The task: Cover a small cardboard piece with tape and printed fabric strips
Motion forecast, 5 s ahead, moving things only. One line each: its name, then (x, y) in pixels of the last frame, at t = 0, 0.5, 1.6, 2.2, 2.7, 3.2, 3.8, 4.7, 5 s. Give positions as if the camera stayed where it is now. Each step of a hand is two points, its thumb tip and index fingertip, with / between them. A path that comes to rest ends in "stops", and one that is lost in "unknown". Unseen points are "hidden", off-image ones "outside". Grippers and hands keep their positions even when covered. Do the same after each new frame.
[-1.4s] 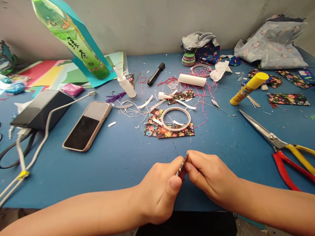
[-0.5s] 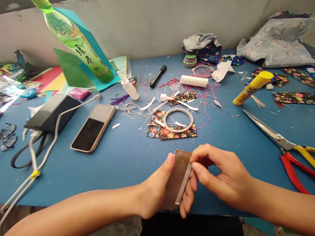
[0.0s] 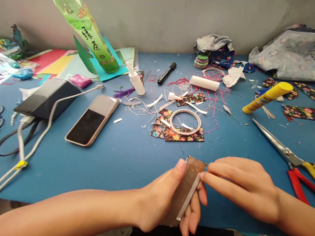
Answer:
small brown cardboard piece: (186, 190) (188, 187) (188, 188) (186, 177) (174, 160) (170, 152) (161, 149) (167, 157) (166, 156)
white tape backing strip: (189, 196) (186, 196) (185, 199) (192, 179) (211, 158) (198, 174) (177, 168) (182, 173) (182, 173)
left hand: (181, 152)/(203, 205) (180, 159)/(203, 206) (179, 156)/(202, 206) (181, 151)/(198, 191) (167, 125)/(191, 162) (158, 132)/(189, 152) (164, 127)/(180, 147) (179, 132)/(187, 152) (178, 130)/(186, 150)
right hand: (222, 186)/(202, 182) (217, 190)/(198, 183) (218, 182)/(196, 177) (213, 171)/(200, 180) (237, 161)/(236, 175) (233, 211)/(212, 212) (208, 206)/(192, 202) (202, 196)/(186, 189) (203, 199)/(187, 190)

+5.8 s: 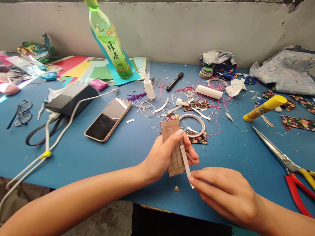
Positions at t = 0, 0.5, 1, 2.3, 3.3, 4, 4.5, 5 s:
small brown cardboard piece: (174, 148) (172, 146) (170, 144) (167, 142) (161, 135) (172, 150) (181, 163) (177, 159)
white tape backing strip: (187, 166) (187, 167) (186, 168) (186, 169) (183, 173) (204, 144) stops
left hand: (188, 127)/(189, 143) (185, 126)/(188, 140) (185, 126)/(187, 139) (179, 120)/(182, 135) (170, 116)/(174, 124) (187, 130)/(189, 143) (199, 144)/(199, 158) (189, 138)/(193, 152)
right hand: (204, 189)/(192, 183) (203, 188)/(190, 183) (203, 190)/(189, 183) (203, 190)/(190, 186) (201, 193)/(188, 188) (211, 167)/(212, 167) (204, 182)/(188, 157) (199, 188)/(184, 168)

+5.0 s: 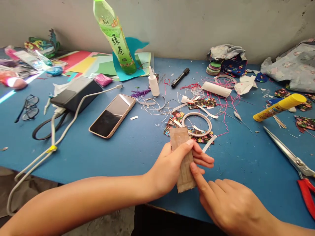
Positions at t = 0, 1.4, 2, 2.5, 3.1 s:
small brown cardboard piece: (184, 160) (195, 164) (197, 154) (213, 176) (218, 185)
left hand: (197, 138)/(201, 152) (212, 171)/(203, 127) (190, 132)/(193, 127) (195, 183)/(209, 161) (200, 193)/(217, 171)
right hand: (205, 190)/(190, 169) (193, 191)/(204, 205) (215, 163)/(214, 166) (238, 175)/(231, 175) outside

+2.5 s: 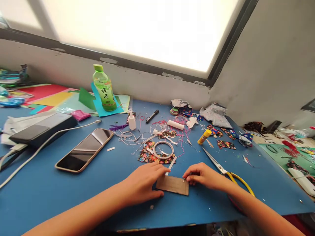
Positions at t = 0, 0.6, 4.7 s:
small brown cardboard piece: (173, 185) (177, 190) (177, 190)
left hand: (161, 194)/(170, 174) (165, 202)/(175, 181) (166, 194)/(167, 187)
right hand: (186, 178)/(184, 181) (217, 119)/(219, 117) unknown

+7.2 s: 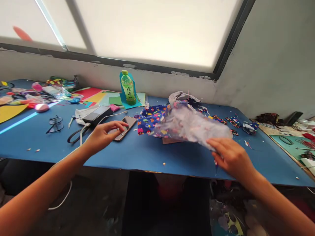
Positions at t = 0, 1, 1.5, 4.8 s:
blue cartoon-print fabric with pale reverse: (182, 124) (188, 144) (174, 153) (162, 144)
scissors with red and yellow handles: hidden (222, 151) (223, 148) (198, 169)
left hand: (127, 129)/(123, 133) (171, 134)/(172, 134) (143, 205)/(150, 211) (167, 172)/(170, 171)
right hand: (213, 149)/(205, 141) (225, 159)/(228, 155) (227, 156)/(229, 153) (194, 166)/(202, 177)

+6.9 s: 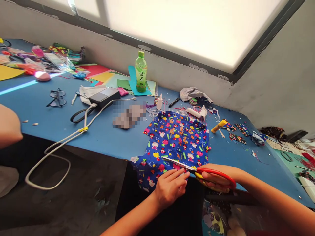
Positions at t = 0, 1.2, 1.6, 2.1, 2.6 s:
blue cartoon-print fabric with pale reverse: (175, 144) (168, 141) (167, 141) (171, 135) (176, 141)
scissors with red and yellow handles: (196, 170) (178, 161) (175, 158) (172, 154) (230, 157)
blue cartoon-print fabric offcut: hidden hidden hidden (156, 180) (131, 189)
left hand: (185, 181)/(188, 182) (185, 190)/(187, 191) (186, 192)/(187, 193) (182, 198)/(185, 200) (169, 161)/(164, 162)
right hand: (201, 173)/(202, 184) (181, 166)/(189, 170) (177, 161)/(182, 167) (173, 157)/(179, 163) (230, 165)/(235, 164)

